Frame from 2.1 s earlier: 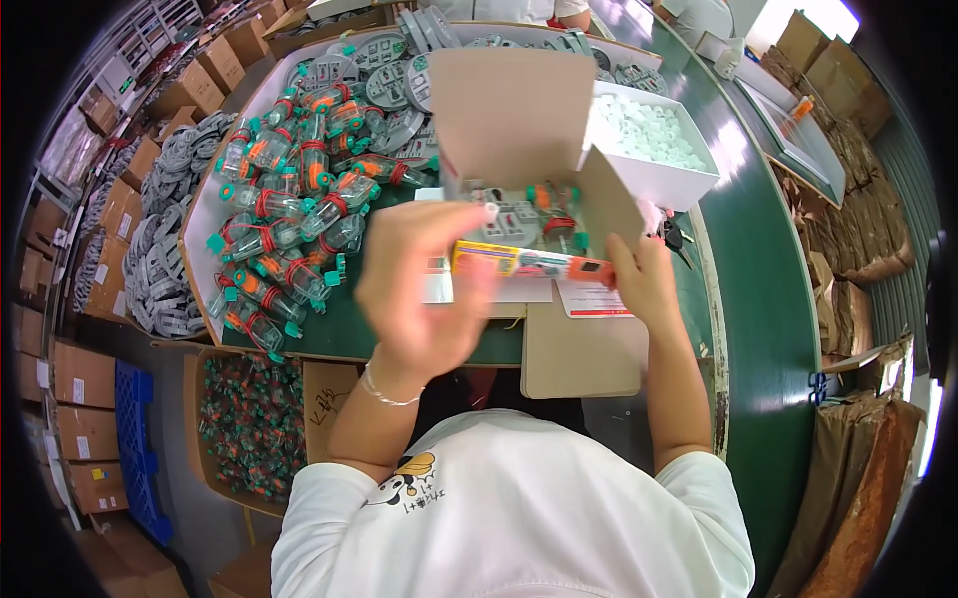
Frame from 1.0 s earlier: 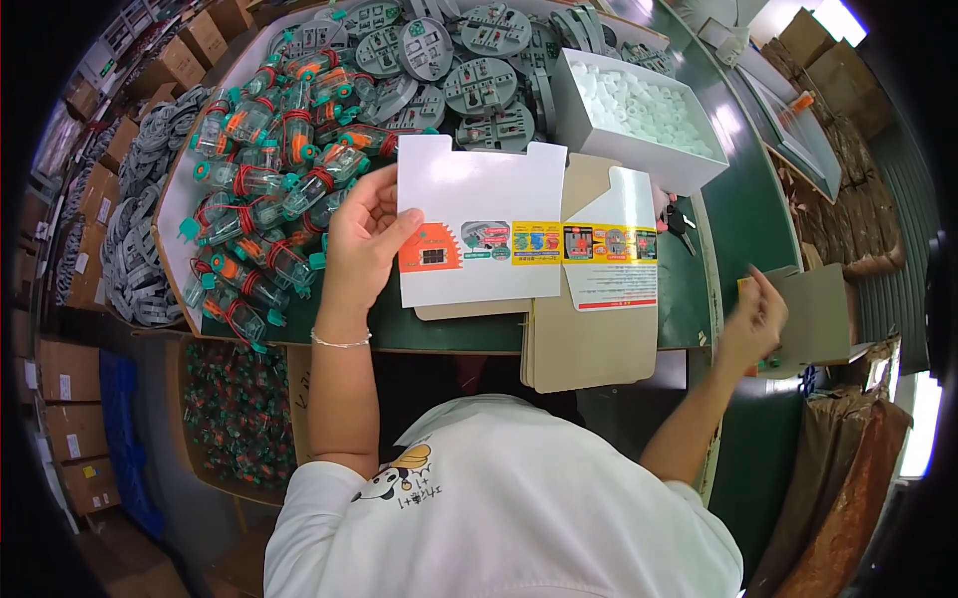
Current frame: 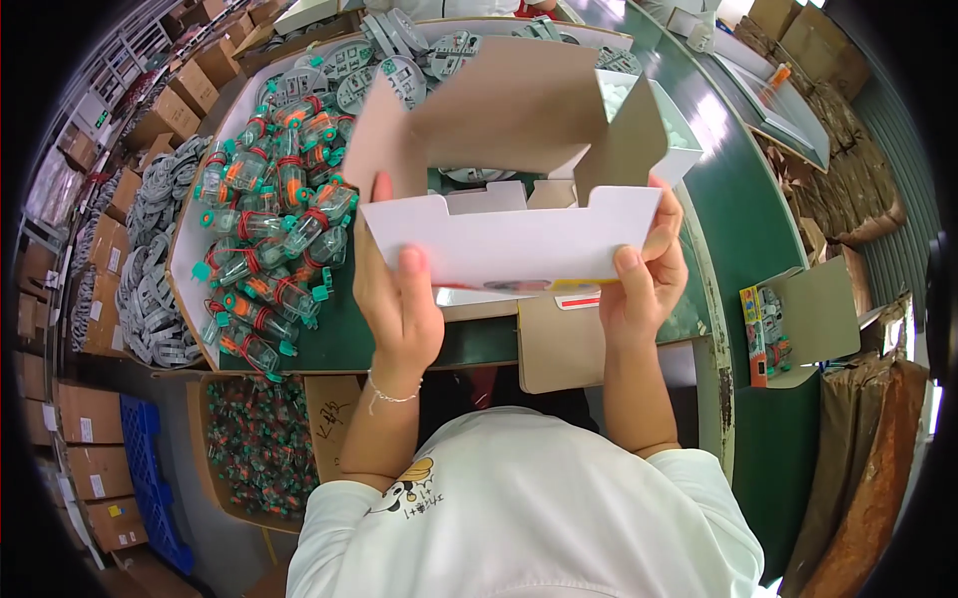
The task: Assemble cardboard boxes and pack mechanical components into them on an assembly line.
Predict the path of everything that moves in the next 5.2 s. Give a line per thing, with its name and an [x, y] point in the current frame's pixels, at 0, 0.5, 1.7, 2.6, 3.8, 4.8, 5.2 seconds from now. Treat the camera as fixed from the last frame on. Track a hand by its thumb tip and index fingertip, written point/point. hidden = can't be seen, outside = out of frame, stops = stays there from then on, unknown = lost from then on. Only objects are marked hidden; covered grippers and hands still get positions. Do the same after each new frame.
printed cardboard box: [512, 194] [506, 228] [514, 259] [524, 222] [509, 206] [510, 195] [510, 195]
round gray plastic base: [401, 81] [401, 81] [401, 81] [401, 81] [401, 81] [389, 78] [322, 149]
left hand: [427, 252]/[383, 190] [408, 285]/[399, 226] [457, 273]/[463, 195] [492, 319]/[458, 190] [479, 298]/[466, 270] [363, 83]/[360, 76] [269, 170]/[264, 156]
right hand: [611, 251]/[626, 248] [586, 275]/[615, 192] [564, 261]/[548, 172] [615, 201]/[615, 181] [524, 292]/[523, 280] [625, 137]/[629, 126] [645, 80]/[642, 80]

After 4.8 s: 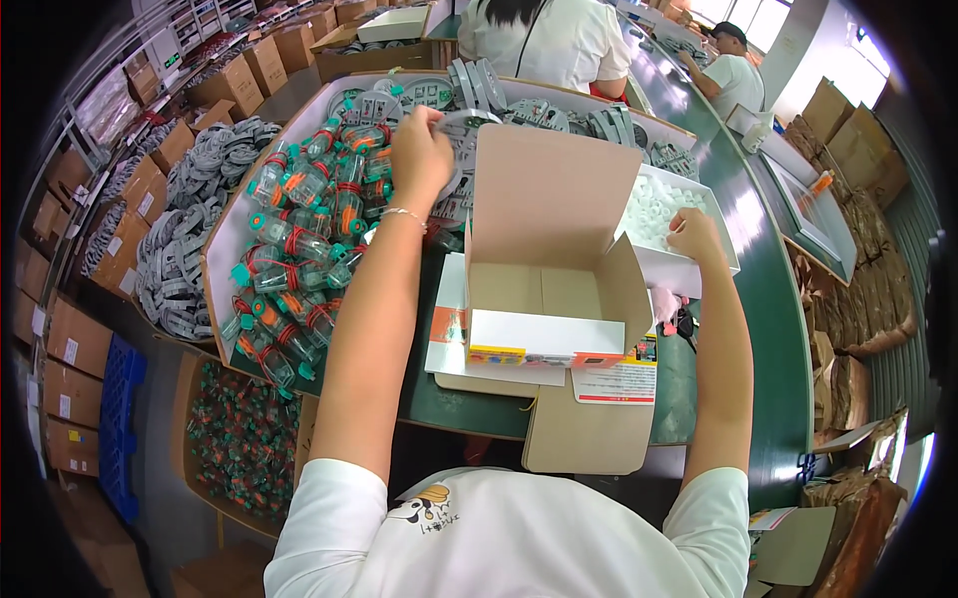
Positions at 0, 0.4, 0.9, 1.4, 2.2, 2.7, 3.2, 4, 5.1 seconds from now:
printed cardboard box: [551, 277] [551, 277] [551, 277] [551, 277] [551, 277] [540, 271] [539, 278] [794, 374] [760, 518]
printed cardboard box: [554, 377] [554, 377] [554, 377] [554, 377] [554, 377] [554, 377] [554, 377] [543, 333] [529, 329]
round gray plastic base: [464, 132] [400, 217] [528, 357] [506, 310] [510, 304] [529, 323] [529, 323] hidden hidden
clear toy body with teal and orange parts: [367, 259] [367, 259] [367, 259] [367, 259] [372, 229] [586, 279] [576, 293] [777, 400] [757, 496]
small white plastic gear: hidden [700, 193] [526, 321] [500, 275] [510, 292] [509, 300] [508, 307] hidden hidden
left hand: [438, 130]/[436, 121] [341, 213]/[344, 203] [486, 348]/[509, 372] [477, 329]/[501, 340] [346, 269]/[345, 239] [584, 329]/[600, 304] [589, 393]/[594, 357] [471, 335]/[432, 289] [439, 406]/[462, 333]
right hand: [668, 237]/[674, 227] [703, 193]/[700, 191] [544, 318]/[553, 294] [590, 324]/[560, 279] [546, 293]/[558, 260] [635, 326]/[633, 306] [614, 329]/[605, 334] [771, 439]/[760, 445] [618, 328]/[624, 329]

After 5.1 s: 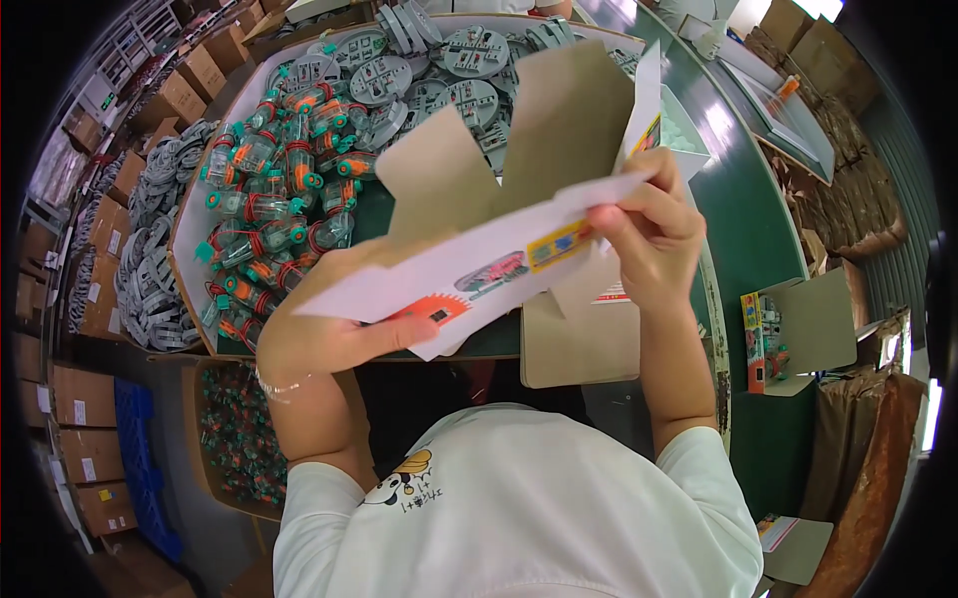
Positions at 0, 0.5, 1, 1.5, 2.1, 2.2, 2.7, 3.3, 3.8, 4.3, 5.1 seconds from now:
printed cardboard box: [501, 239] [532, 195] [520, 211] [504, 233] [505, 243] [505, 243] [516, 238] [524, 190] [527, 217] [525, 219] [508, 185]
left hand: [416, 324]/[423, 241] [447, 236]/[394, 177] [431, 258]/[409, 203] [462, 280]/[475, 235] [448, 292]/[457, 194] [449, 303]/[464, 207] [485, 312]/[494, 205] [490, 281]/[435, 211] [500, 295]/[491, 278] [496, 297]/[479, 285] [389, 112]/[377, 107]
right hand: [586, 206]/[594, 208] [625, 254]/[649, 219] [597, 248]/[631, 199] [582, 262]/[602, 199] [565, 247]/[558, 198] [550, 251]/[550, 218] [546, 215]/[558, 207] [572, 262]/[541, 226] [524, 295]/[522, 281] [521, 289]/[531, 284] [641, 110]/[645, 111]

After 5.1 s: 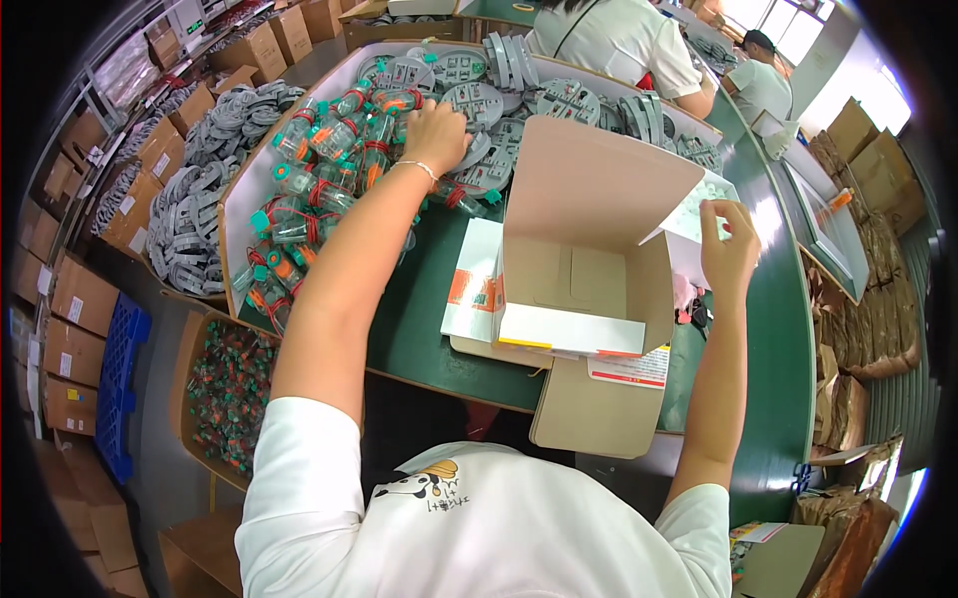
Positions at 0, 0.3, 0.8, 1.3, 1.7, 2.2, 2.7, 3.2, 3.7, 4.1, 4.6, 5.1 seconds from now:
round gray plastic base: [467, 152] [467, 152] [467, 152] [467, 152] [480, 157] [455, 136] [492, 260] [533, 315] [559, 289] [549, 275] [542, 269] [542, 269]
clear toy body with teal and orange parts: [457, 197] [457, 197] [457, 197] [457, 197] [457, 197] [457, 197] [457, 197] [457, 197] [457, 197] [462, 197] [490, 204] [569, 227]
small white plastic gear: hidden hidden hidden hidden hidden hidden [706, 187] [540, 280] [561, 276] [538, 273] stops
left hand: [468, 140]/[459, 130] [474, 144]/[447, 127] [497, 183]/[450, 148] [499, 184]/[472, 143] [489, 173]/[481, 140] [437, 127]/[439, 114] [455, 256]/[472, 267] [515, 327]/[520, 340] [522, 319]/[552, 330] [454, 201]/[473, 192] [480, 188]/[481, 185] [523, 243]/[526, 196]
right hand: [706, 208]/[709, 209] [676, 209]/[686, 210] [669, 220]/[676, 215] [676, 206]/[683, 209] [677, 205]/[685, 209] [681, 197]/[690, 205] [713, 191]/[711, 171] [544, 305]/[547, 266] [605, 283]/[610, 243] [570, 284]/[594, 250] [581, 288]/[605, 248] [654, 323]/[659, 308]

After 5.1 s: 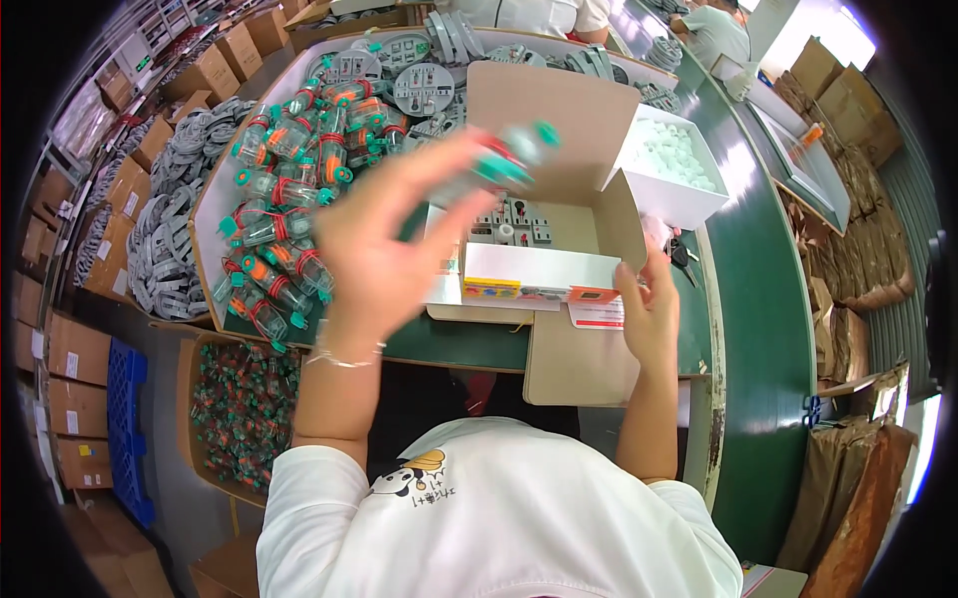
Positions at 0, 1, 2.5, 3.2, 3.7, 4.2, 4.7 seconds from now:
printed cardboard box: [551, 221] [581, 219] [782, 383] stops
printed cardboard box: [551, 314] [551, 314] [536, 230] [524, 232] [525, 243] [533, 255] [537, 260]
round gray plastic base: [512, 227] [550, 234] [763, 366] [763, 366] [763, 366] [763, 366] hidden
clear toy body with teal and orange parts: [501, 161] [597, 234] [763, 411] [763, 411] [763, 411] [763, 411] hidden
left hand: [473, 196]/[466, 149] [476, 266]/[451, 228] [449, 332]/[459, 248] [441, 267]/[421, 209] [469, 295]/[486, 263] [474, 252]/[466, 179] [485, 299]/[490, 217]
right hand: [630, 265]/[633, 249] [653, 269]/[643, 282] [626, 234]/[638, 246] [602, 274]/[640, 231] [599, 295]/[620, 232] [589, 236]/[595, 181] [549, 261]/[566, 228]

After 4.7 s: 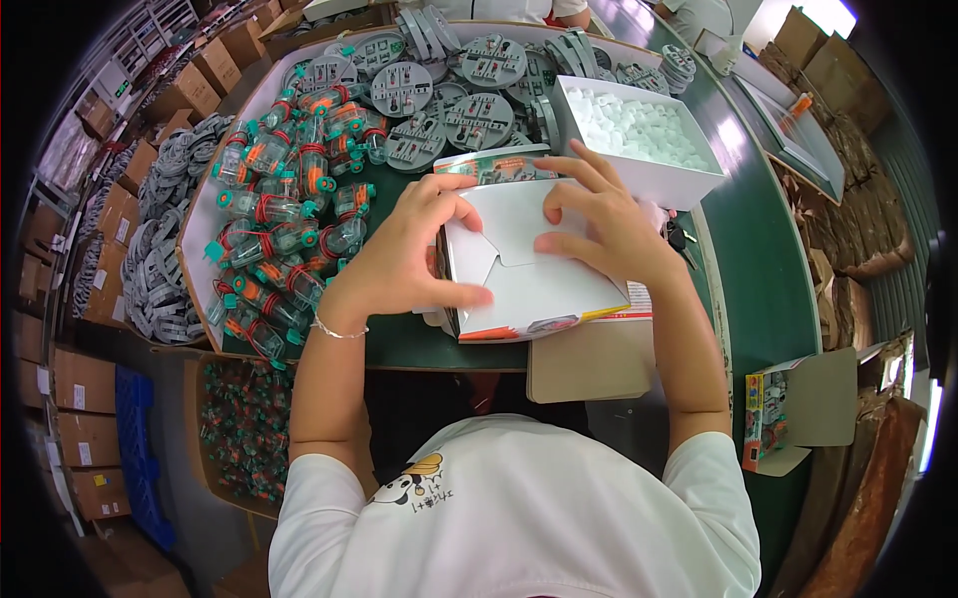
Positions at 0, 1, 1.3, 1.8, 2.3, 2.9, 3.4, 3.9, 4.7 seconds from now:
printed cardboard box: [531, 257] [534, 185] [530, 221] [534, 225] [529, 209] stops
round gray plastic base: [415, 142] [415, 142] [415, 142] [415, 142] [415, 142] [418, 152] [386, 146] [388, 179] [490, 234]
small white plastic gear: hidden hidden hidden hidden hidden hidden hidden [468, 202] [501, 222]
left hand: [481, 301]/[480, 216] [509, 287]/[395, 193] [495, 301]/[492, 268] [499, 303]/[482, 288] [410, 117]/[392, 108] [441, 175]/[405, 134] [396, 149]/[382, 135] [414, 176]/[403, 142] [288, 216]/[288, 188]
right hand: [545, 256]/[560, 221] [581, 276]/[551, 234] [544, 277]/[513, 253] [533, 308]/[524, 296] [657, 115]/[659, 108] [637, 154]/[638, 146] [645, 124]/[647, 117] [506, 216]/[491, 190] [487, 270]/[521, 190]

